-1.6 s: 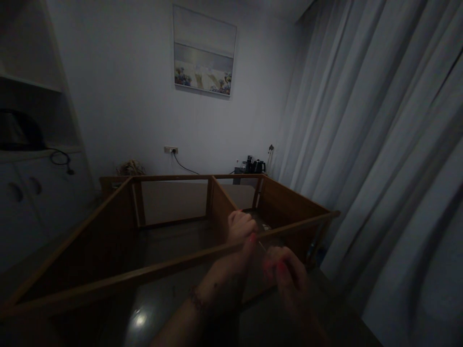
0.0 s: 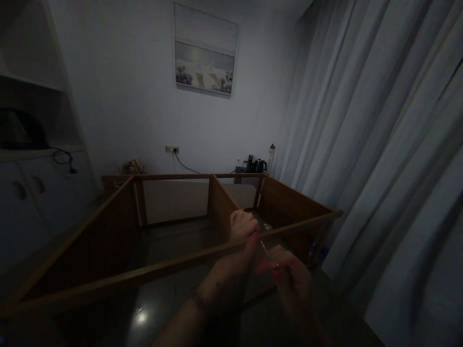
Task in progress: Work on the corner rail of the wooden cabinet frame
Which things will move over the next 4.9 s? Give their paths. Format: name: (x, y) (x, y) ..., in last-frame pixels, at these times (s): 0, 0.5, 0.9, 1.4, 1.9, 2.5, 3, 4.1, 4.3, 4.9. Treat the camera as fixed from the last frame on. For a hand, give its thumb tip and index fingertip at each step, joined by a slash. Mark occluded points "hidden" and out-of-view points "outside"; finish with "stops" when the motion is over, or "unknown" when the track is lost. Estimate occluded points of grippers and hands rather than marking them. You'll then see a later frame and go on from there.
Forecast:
left hand: (261, 233)/(268, 239) (266, 241)/(271, 242) (259, 234)/(264, 246) (265, 242)/(271, 239) (260, 234)/(268, 242) (259, 230)/(261, 243) (255, 234)/(261, 245) (268, 243)/(271, 243) (262, 235)/(269, 241) (261, 235)/(267, 244)
right hand: (275, 268)/(262, 272) (279, 264)/(272, 259) (279, 264)/(273, 260) (279, 271)/(271, 262) (281, 262)/(273, 258) (282, 260)/(263, 264) (281, 257)/(268, 277) (281, 263)/(271, 261) (279, 264)/(270, 258) (278, 263)/(279, 263)

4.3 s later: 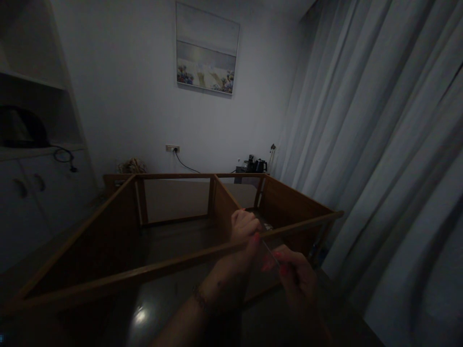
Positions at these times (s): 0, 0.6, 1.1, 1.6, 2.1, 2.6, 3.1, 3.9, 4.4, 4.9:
right hand: (280, 265)/(272, 258) (279, 263)/(280, 263) (279, 263)/(278, 269) (280, 261)/(276, 268) (283, 260)/(269, 263) (284, 269)/(267, 262) (275, 276)/(265, 269) (278, 272)/(266, 268) (278, 273)/(268, 269) (274, 277)/(267, 266)

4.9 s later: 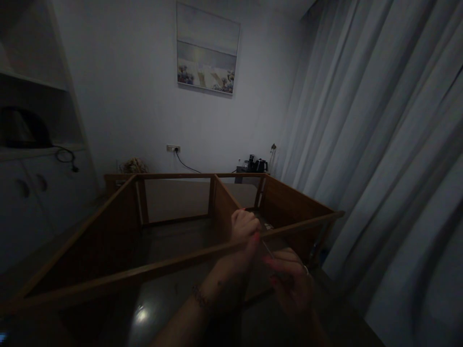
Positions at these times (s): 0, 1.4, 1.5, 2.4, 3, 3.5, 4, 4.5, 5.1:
right hand: (274, 277)/(267, 266) (281, 264)/(272, 265) (282, 263)/(273, 265) (278, 265)/(272, 262) (282, 267)/(272, 263) (281, 264)/(276, 262) (283, 260)/(274, 264) (283, 258)/(275, 272) (289, 256)/(280, 252)

